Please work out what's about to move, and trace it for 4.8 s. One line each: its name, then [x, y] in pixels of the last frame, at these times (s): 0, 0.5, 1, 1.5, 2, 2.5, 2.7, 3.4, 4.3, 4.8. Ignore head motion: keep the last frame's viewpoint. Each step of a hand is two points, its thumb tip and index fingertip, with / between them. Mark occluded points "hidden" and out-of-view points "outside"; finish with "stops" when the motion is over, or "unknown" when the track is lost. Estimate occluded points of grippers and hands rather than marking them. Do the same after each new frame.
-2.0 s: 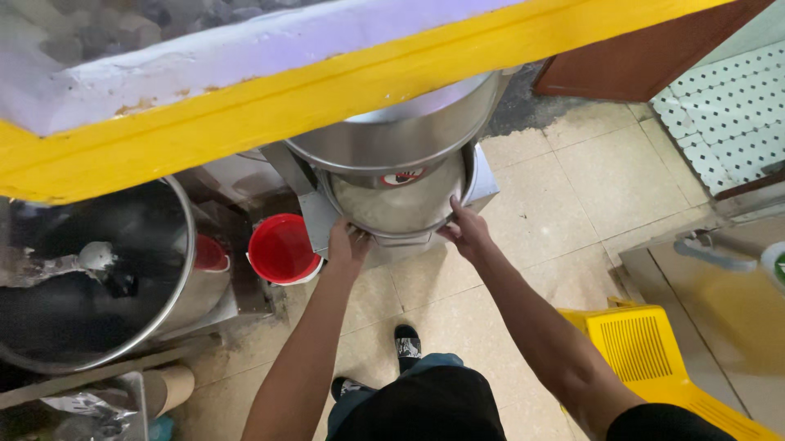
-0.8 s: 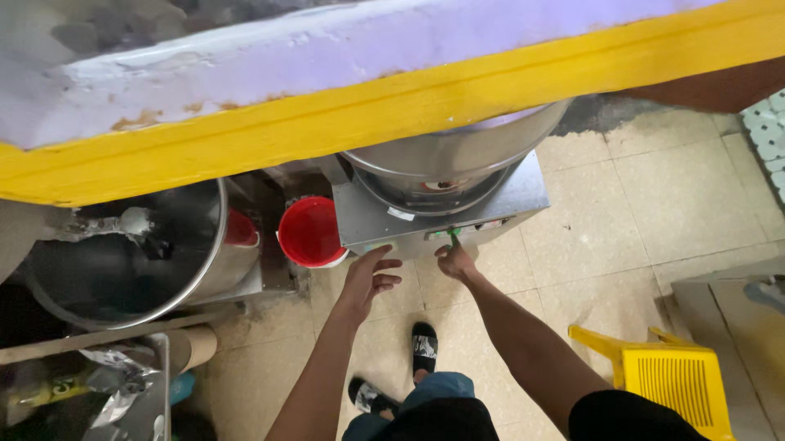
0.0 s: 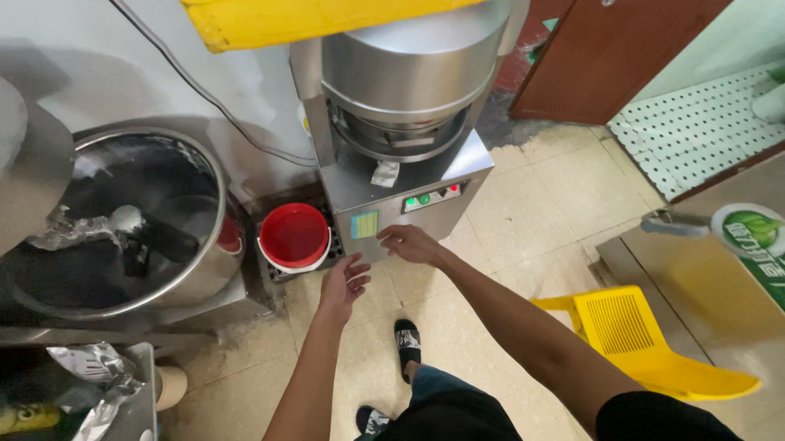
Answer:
round metal pan with handles: [402, 132] [402, 132] [402, 132] [402, 132] [402, 132] [402, 132] [402, 132] [405, 165] [417, 242] outside
round slab of white dough: hidden hidden hidden hidden hidden hidden hidden hidden [422, 250] [245, 440]
left hand: [348, 257]/[361, 255] [349, 267]/[361, 262] [343, 271]/[356, 266] [328, 255]/[343, 254] [302, 228]/[329, 212] [324, 222]/[343, 216] [336, 226]/[349, 222] [352, 200]/[364, 198] [339, 240]/[362, 241] outside
right hand: [386, 243]/[380, 238] [414, 228]/[406, 225] [419, 220]/[412, 217] [410, 234]/[404, 235] [347, 336]/[358, 301] [408, 221]/[407, 222] [441, 180]/[438, 182] [444, 166]/[414, 170] [478, 300]/[484, 302] [334, 368]/[326, 359]

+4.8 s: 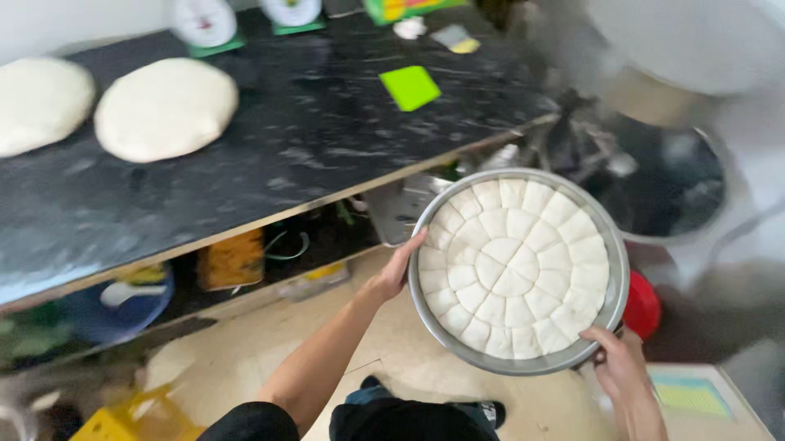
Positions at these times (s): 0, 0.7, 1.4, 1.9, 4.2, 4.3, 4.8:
round metal pan with handles: [518, 271] [119, 162] [222, 54] [310, 50] [55, 195] [81, 199] [82, 206]
round slab of white dough: [513, 269] [210, 163] hidden hidden hidden hidden [335, 63]
left hand: [421, 233]/[436, 241] [137, 221]/[150, 225] [278, 108]/[284, 109] [319, 114]/[332, 114] outside outside outside
right hand: [581, 333]/[580, 323] [144, 68]/[156, 68] [212, 109]/[218, 100] [272, 99]/[277, 93] unknown

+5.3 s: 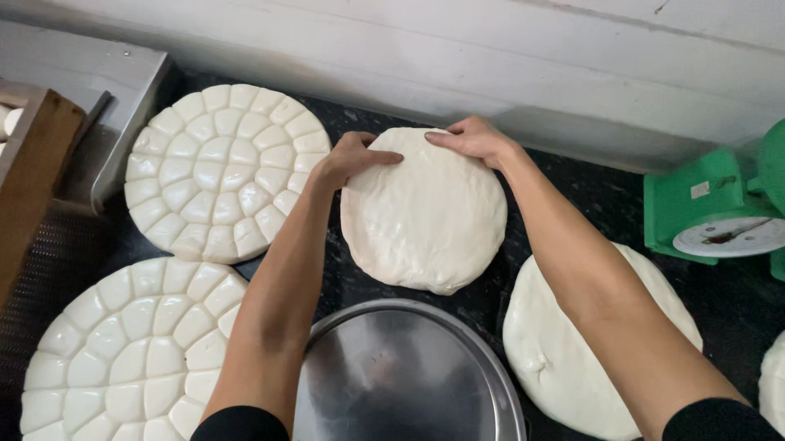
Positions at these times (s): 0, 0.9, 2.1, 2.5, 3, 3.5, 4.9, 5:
round slab of white dough: [423, 209] [468, 234] outside outside outside outside [396, 426] [392, 432]
left hand: [398, 159]/[384, 146] [434, 249]/[454, 193] outside [367, 375]/[364, 349] [381, 367]/[353, 338] [357, 420]/[354, 392] [376, 405]/[350, 356] [379, 397]/[354, 347]
right hand: [431, 141]/[441, 145] [512, 245]/[487, 169] outside [463, 388]/[465, 346] [417, 357]/[431, 349] [474, 431]/[475, 386] [352, 353]/[359, 305] [379, 347]/[383, 299]

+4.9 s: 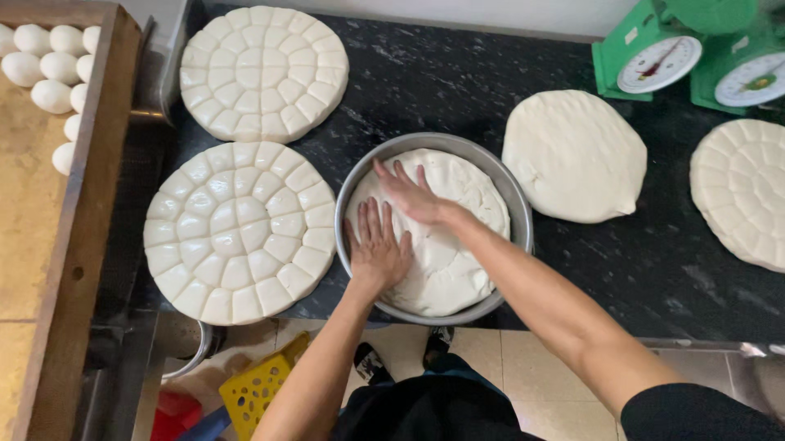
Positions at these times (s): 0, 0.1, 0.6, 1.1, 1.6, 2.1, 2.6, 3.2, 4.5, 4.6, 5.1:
round metal pan with handles: [433, 229] [433, 229] [433, 229] [433, 229] [433, 229] [433, 229] [433, 229] [433, 229] [479, 290] [508, 317] outside
round slab of white dough: [428, 232] [426, 233] [426, 226] [420, 228] [428, 231] [423, 231] [424, 230] [438, 243] [477, 293] [501, 317] outside
left hand: [408, 232]/[381, 204] [411, 221]/[384, 193] [435, 227]/[419, 192] [443, 245]/[436, 207] [390, 200]/[407, 181] [303, 263]/[295, 230] [337, 259]/[314, 237] [408, 232]/[376, 210] [438, 367]/[435, 351] [461, 395]/[457, 377] outside
right hand: [385, 188]/[383, 161] [406, 179]/[402, 150] [429, 179]/[431, 150] [444, 200]/[455, 169] [428, 230]/[427, 193] [366, 284]/[342, 251] [411, 319]/[376, 302] [420, 267]/[385, 239] [549, 313]/[538, 302] [576, 345]/[568, 335] outside

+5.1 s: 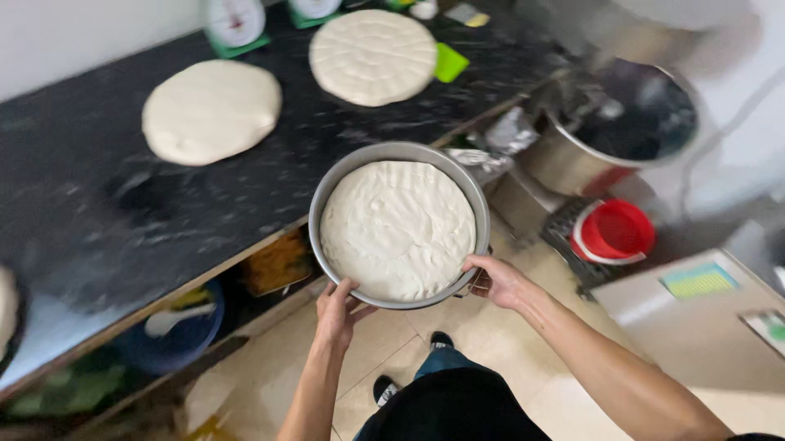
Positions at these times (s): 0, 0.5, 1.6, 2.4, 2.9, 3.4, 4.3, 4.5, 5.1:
round metal pan with handles: [399, 225] [710, 238] outside outside stops
round slab of white dough: [397, 229] [673, 249] outside hidden hidden hidden hidden hidden hidden
left hand: [353, 281]/[354, 275] [605, 247]/[601, 247] [723, 215]/[701, 216] [733, 228]/[717, 235] [749, 224]/[736, 234] [732, 226]/[734, 238] [702, 239]/[703, 252] [703, 242]/[705, 255] [738, 232]/[741, 247]
right hand: [463, 266]/[464, 266] [703, 326]/[694, 326] outside [739, 286]/[761, 288] [725, 285]/[732, 284] [726, 263]/[714, 264] [763, 269]/[749, 268] [769, 270]/[755, 267] outside

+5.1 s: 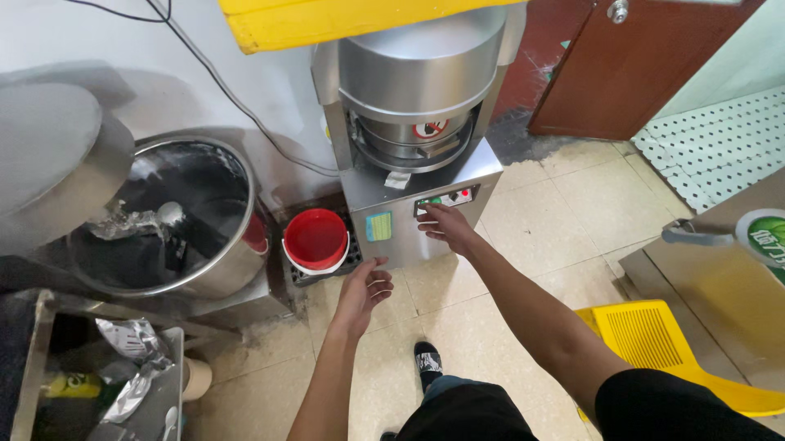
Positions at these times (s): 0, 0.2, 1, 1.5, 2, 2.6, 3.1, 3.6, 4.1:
round metal pan with handles: [412, 149] [412, 149] [400, 153] [405, 159] [408, 157] [420, 164] [389, 245] outside hidden
round slab of white dough: hidden hidden hidden hidden hidden [420, 184] [398, 252] outside outside
left hand: [370, 262]/[385, 261] [377, 230]/[392, 229] [374, 186]/[387, 186] [368, 185]/[385, 184] [366, 189]/[389, 188] [362, 205]/[382, 213] [320, 269]/[338, 265] outside outside
right hand: [429, 207]/[420, 208] [439, 180]/[429, 182] [444, 157]/[437, 163] [449, 155]/[443, 157] [455, 150]/[435, 154] [457, 217]/[458, 222] [468, 276]/[472, 280] outside unknown

